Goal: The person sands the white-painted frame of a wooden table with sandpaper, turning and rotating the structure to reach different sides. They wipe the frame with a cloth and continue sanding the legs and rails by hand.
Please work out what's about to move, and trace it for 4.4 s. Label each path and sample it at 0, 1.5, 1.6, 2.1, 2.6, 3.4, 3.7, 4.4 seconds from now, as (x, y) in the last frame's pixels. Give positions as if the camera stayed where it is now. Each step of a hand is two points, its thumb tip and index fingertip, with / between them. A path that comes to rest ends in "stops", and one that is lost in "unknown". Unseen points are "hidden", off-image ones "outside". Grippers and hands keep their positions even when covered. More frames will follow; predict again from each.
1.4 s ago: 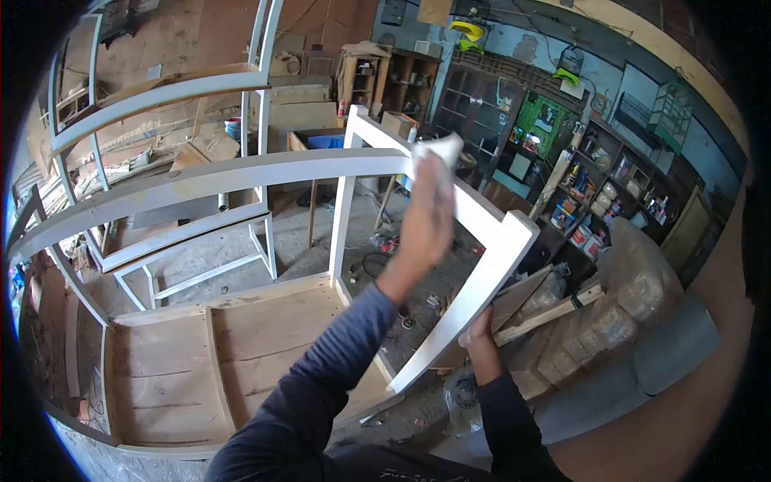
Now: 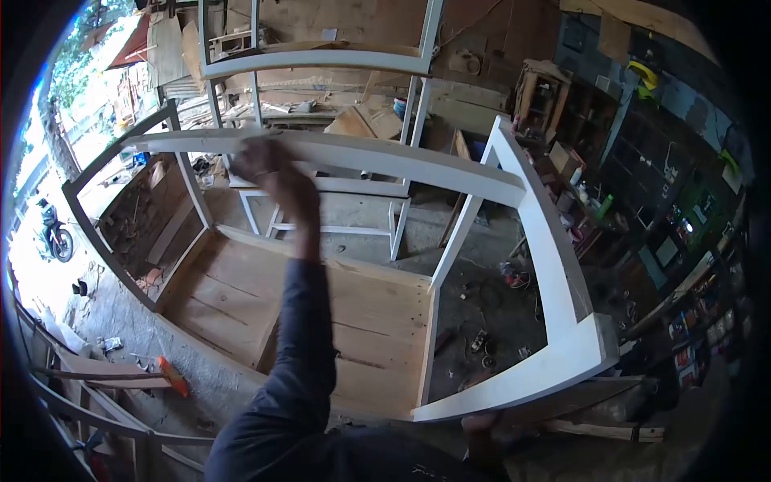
sandpaper sheet: (251, 152) (150, 159) (205, 148) (112, 173) (113, 161) (244, 145) (343, 152) (239, 352)
left hand: (303, 161)/(290, 135) (178, 155)/(166, 139) (231, 161)/(218, 137) (137, 156)/(131, 145) (128, 159)/(122, 147) (254, 174)/(246, 143) (316, 197)/(325, 157) (223, 335)/(229, 332)
right hand: (504, 396)/(480, 384) (502, 411)/(492, 377) (510, 403)/(510, 367) (449, 291)/(466, 274) (458, 303)/(470, 285) (548, 407)/(555, 384) (534, 407)/(542, 384) (241, 357)/(248, 347)

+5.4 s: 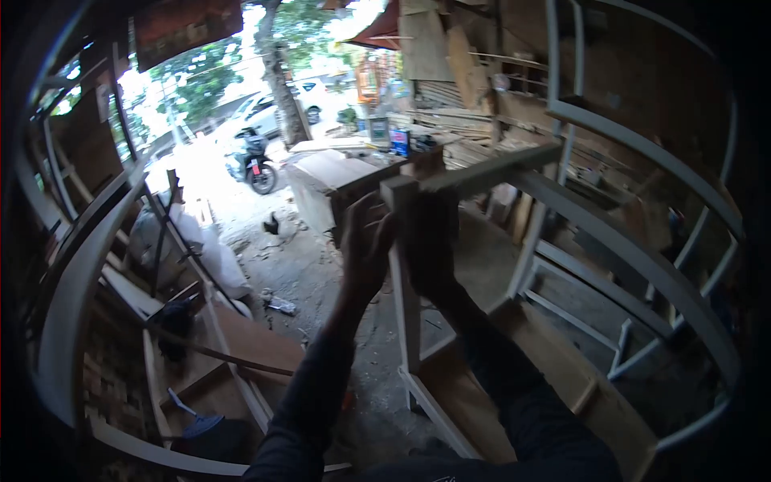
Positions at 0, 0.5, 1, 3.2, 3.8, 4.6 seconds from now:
sandpaper sheet: (431, 205) (504, 177) hidden (429, 319) (416, 337) hidden
left hand: (391, 219)/(381, 199) (385, 220)/(404, 212) (368, 222)/(408, 219) (400, 326)/(407, 334) (424, 274)/(417, 254) (417, 317)/(418, 310)
right hand: (413, 211)/(427, 176) (447, 216)/(457, 196) (426, 213)/(438, 183) (407, 334)/(409, 321) (414, 343)/(412, 332) outside

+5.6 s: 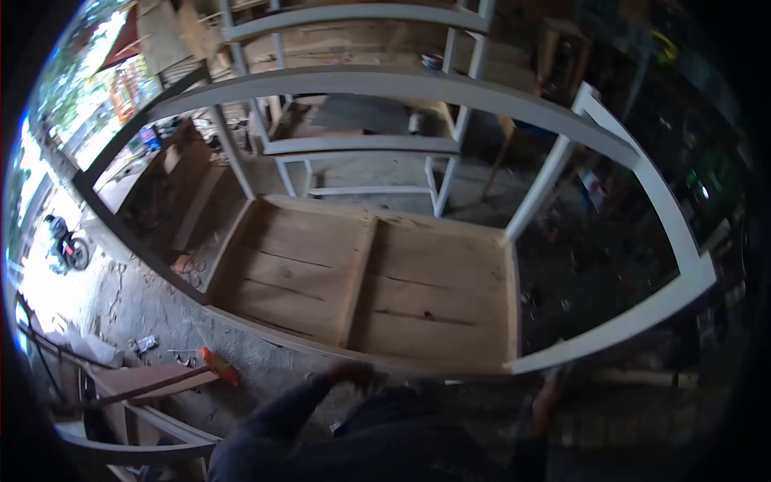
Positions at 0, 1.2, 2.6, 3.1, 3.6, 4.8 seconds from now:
sandpaper sheet: hidden (705, 252) (565, 345) (541, 365) (552, 352) (622, 301)
left hand: (383, 374)/(380, 382) (596, 327)/(585, 312) (647, 292)/(635, 322) (624, 330)/(610, 337) (612, 335)/(602, 335) (609, 352)/(607, 352)
right hand: (606, 366)/(612, 348) (682, 322)/(704, 280) (556, 372)/(571, 346) (533, 374)/(537, 357) (544, 370)/(553, 352) (621, 338)/(614, 329)

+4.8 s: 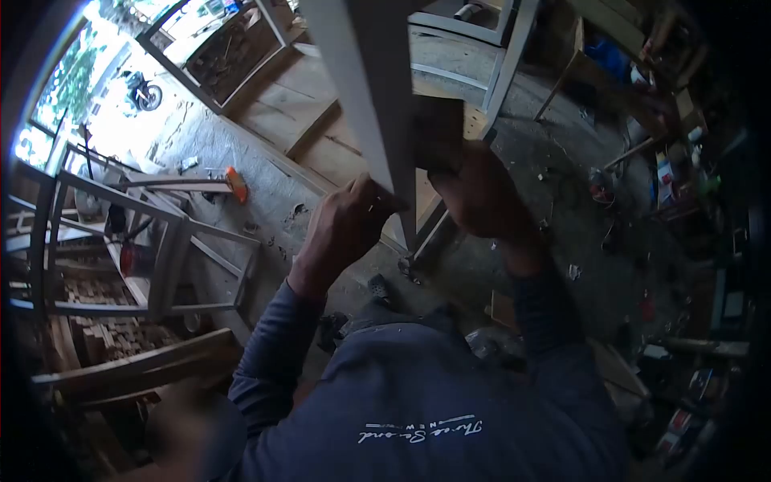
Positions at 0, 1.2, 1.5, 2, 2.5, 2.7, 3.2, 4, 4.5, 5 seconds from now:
sandpaper sheet: (436, 131) (421, 221) (419, 232) (412, 155) (421, 86) (408, 71) (424, 201) (425, 217) (465, 248) (449, 197)
left hand: (393, 205)/(382, 196) (375, 135)/(386, 124) (377, 153)/(396, 153) (348, 176)/(316, 158) (333, 185)/(342, 159) (340, 185)/(348, 160) (381, 169)/(373, 159) (408, 208)/(396, 190) (393, 212)/(397, 209) (410, 203)/(404, 202)
right hand: (418, 194)/(404, 167) (411, 229)/(405, 217) (410, 227)/(407, 215) (416, 189)/(404, 150) (427, 146)/(426, 90) (423, 137)/(417, 80) (420, 225)/(419, 198) (420, 231)/(413, 211) (457, 252)/(465, 232) (436, 197)/(451, 188)

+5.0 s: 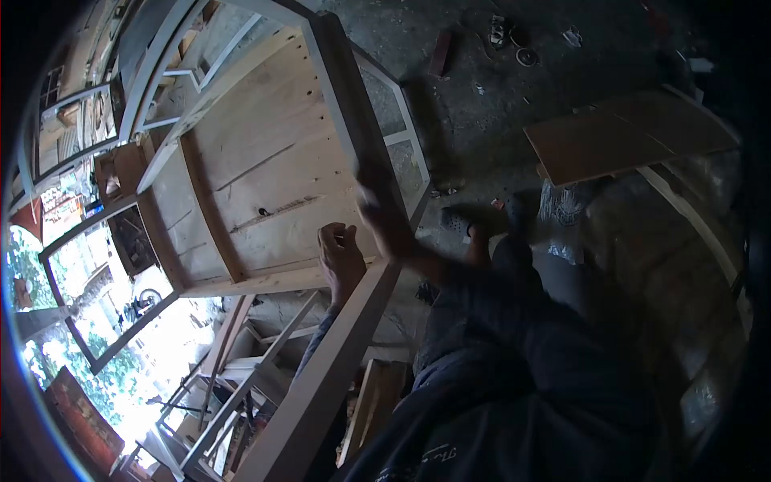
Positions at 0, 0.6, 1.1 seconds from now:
sandpaper sheet: (372, 180) (347, 112) (364, 140)
right hand: (358, 203)/(361, 165) (339, 162)/(349, 120) (359, 167)/(351, 135)

